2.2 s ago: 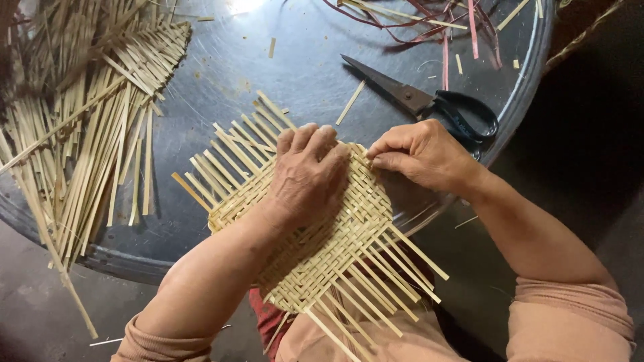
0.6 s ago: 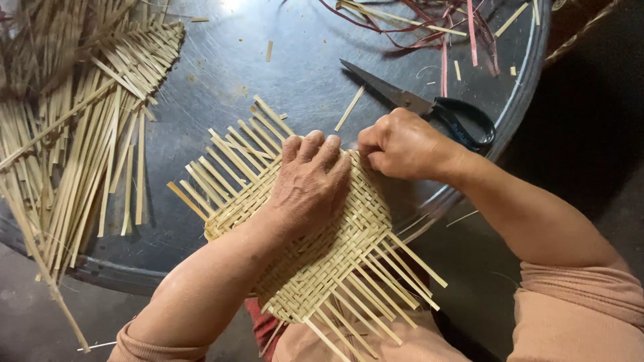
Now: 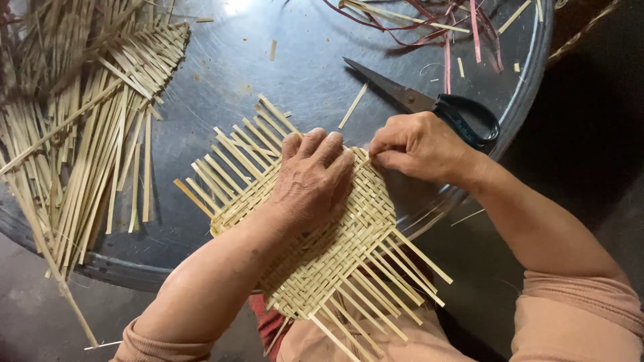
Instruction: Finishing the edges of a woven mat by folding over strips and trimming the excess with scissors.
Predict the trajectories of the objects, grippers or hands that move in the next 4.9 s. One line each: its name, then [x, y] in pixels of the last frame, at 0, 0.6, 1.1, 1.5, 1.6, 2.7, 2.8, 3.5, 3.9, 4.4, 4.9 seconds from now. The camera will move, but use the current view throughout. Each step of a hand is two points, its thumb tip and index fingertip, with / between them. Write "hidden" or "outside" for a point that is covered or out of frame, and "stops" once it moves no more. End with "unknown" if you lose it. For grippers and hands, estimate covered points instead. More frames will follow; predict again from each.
left hand: [349, 173]/[342, 170] [350, 173]/[344, 168] [351, 174]/[346, 163] [347, 173]/[346, 161] [348, 174]/[346, 161] [350, 168]/[343, 161] [349, 171]/[342, 162] [341, 179]/[358, 147] [340, 174]/[348, 143] [343, 174]/[338, 163] [343, 173]/[339, 165]
right hand: [374, 155]/[368, 158] [374, 159]/[370, 158] [376, 160]/[376, 158] [369, 161]/[377, 160] [371, 159]/[375, 161] [373, 156]/[371, 151] [374, 157]/[363, 147] [377, 163]/[369, 148] [373, 164]/[366, 157] [377, 171]/[372, 176] [375, 175]/[374, 180]

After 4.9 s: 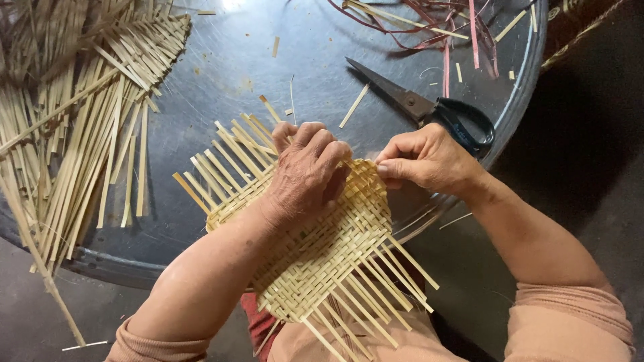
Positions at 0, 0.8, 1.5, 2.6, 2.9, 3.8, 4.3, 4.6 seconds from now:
woven bamboo mat: [301, 237] [303, 234] [306, 232] [300, 214] [291, 193] [268, 178] [177, 272] outside
black-handled scissors: [424, 109] [424, 109] [424, 109] [426, 108] [427, 108] [425, 116] [422, 148] [490, 217]
left hand: [347, 169]/[344, 161] [347, 168]/[346, 157] [351, 166]/[352, 151] [332, 150]/[331, 131] [305, 120]/[296, 105] [258, 105]/[251, 85] [115, 211]/[86, 214] outside
right hand: [377, 171]/[377, 176] [371, 170]/[369, 167] [386, 158]/[383, 165] [435, 141]/[452, 122] [422, 157]/[445, 131] [447, 157]/[461, 135] [429, 189]/[455, 148] [464, 253]/[479, 237]

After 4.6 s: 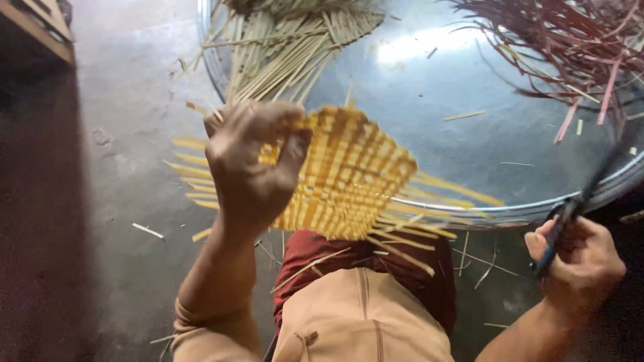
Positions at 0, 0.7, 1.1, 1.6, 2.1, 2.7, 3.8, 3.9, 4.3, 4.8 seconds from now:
woven bamboo mat: [317, 173] [313, 256] [331, 264] [340, 267] [342, 266] [340, 264] [218, 201] [209, 188] [202, 151] [284, 141]
black-handled scissors: [576, 206] [436, 236] [414, 240] [413, 245] [409, 245] [405, 244] [514, 154] [515, 146] [513, 147] [518, 155]
left hand: [303, 124]/[300, 116] [307, 219]/[312, 223] [323, 235]/[330, 237] [326, 245]/[340, 243] [326, 244]/[337, 240] [327, 239]/[336, 240] [131, 204]/[115, 207] [120, 200]/[115, 209] [135, 189]/[123, 197] [201, 181]/[182, 180]
right hand: [532, 232]/[555, 224] [432, 280]/[465, 222] [410, 272]/[445, 222] [408, 275]/[439, 229] [408, 269]/[437, 232] [406, 271]/[431, 234] [509, 186]/[543, 179] [513, 178]/[542, 177] [512, 172]/[534, 155] [385, 232]/[401, 183]

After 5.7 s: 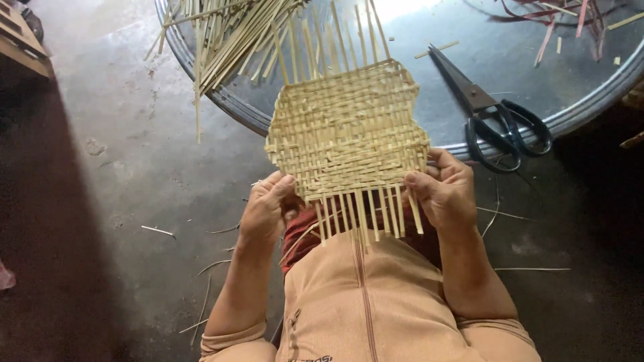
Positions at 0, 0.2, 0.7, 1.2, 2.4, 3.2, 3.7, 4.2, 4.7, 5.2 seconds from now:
woven bamboo mat: [348, 133] [354, 136] [349, 138] [157, 101] [335, 110] [360, 115] [368, 106] [371, 117] [374, 119] [379, 119]
black-handled scissors: [481, 103] [481, 103] [481, 103] [479, 100] [504, 55] stops
left hand: [291, 179]/[298, 176] [301, 182]/[309, 178] [285, 177]/[291, 172] [168, 198]/[188, 210] [333, 180]/[351, 158] [349, 186]/[373, 168] [340, 177]/[363, 158] [361, 190]/[379, 173] [370, 190]/[389, 175] [376, 189]/[394, 176]
right hand: [406, 176]/[413, 153] [413, 177]/[421, 158] [412, 173]/[418, 161] [455, 133]/[468, 116] [407, 145]/[409, 133] [420, 155]/[408, 145] [420, 159]/[405, 139] [405, 168]/[409, 158] [417, 144]/[420, 136] [430, 138]/[437, 117]

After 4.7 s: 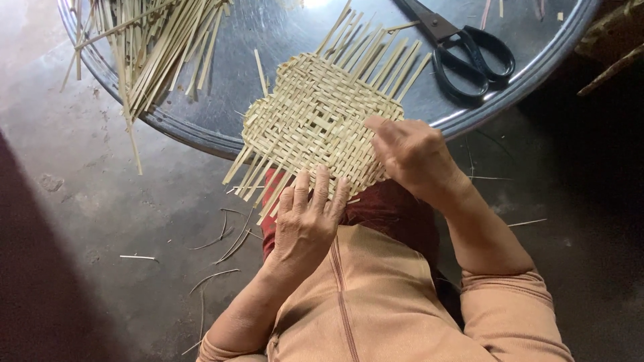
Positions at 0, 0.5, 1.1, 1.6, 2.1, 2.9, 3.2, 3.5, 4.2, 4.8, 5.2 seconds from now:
woven bamboo mat: [321, 123] [326, 121] [317, 109] [313, 110] [315, 111] [313, 102] [314, 105] [309, 106] [306, 122] [307, 114] [308, 113]
left hand: [330, 198]/[346, 180] [335, 197]/[351, 180] [304, 189]/[322, 172] [302, 188]/[320, 173] [325, 212]/[327, 205] [354, 175]/[362, 184] [353, 181]/[357, 194] [355, 174]/[361, 190] [367, 169]/[376, 175] [352, 177]/[364, 189] [331, 187]/[345, 196]
right hand: [371, 141]/[372, 132] [384, 132]/[386, 109] [384, 157]/[363, 139] [378, 162]/[367, 150] [372, 157]/[374, 149] [358, 161]/[365, 163] [358, 158]/[363, 157] [353, 157]/[348, 158] [357, 152]/[338, 160] [420, 94]/[408, 84] [464, 95]/[479, 71]

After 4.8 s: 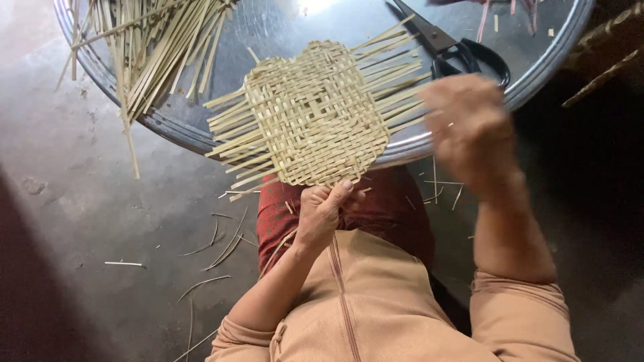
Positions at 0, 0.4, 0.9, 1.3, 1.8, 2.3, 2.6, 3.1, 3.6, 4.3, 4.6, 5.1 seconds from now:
woven bamboo mat: [315, 112] [317, 111] [313, 105] [311, 104] [278, 99] [301, 103] [319, 118] [314, 107] [324, 107] [319, 104] stops
black-handled scissors: [443, 44] [443, 44] [460, 55] [456, 72] [441, 116] [409, 180] [455, 170] [479, 187] [453, 204] [446, 199] [435, 189] [430, 184]
left hand: [350, 182]/[360, 195] [327, 189]/[340, 200] [309, 181]/[319, 188] [318, 176]/[326, 188] [295, 171]/[300, 177] [340, 162]/[352, 170] [368, 209]/[372, 207] [351, 148]/[347, 146] [355, 135]/[347, 151] [351, 135]/[352, 135] [353, 141]/[364, 137] [354, 139]/[365, 133]
right hand: [430, 110]/[420, 99] [470, 119]/[489, 97] [473, 97]/[499, 80] [466, 117]/[496, 116] [478, 156]/[520, 143] [447, 217]/[445, 200] [456, 199]/[454, 176] [472, 228]/[504, 186] [442, 241]/[477, 209] [439, 235]/[474, 208] [422, 224]/[458, 204] [416, 217]/[457, 211]

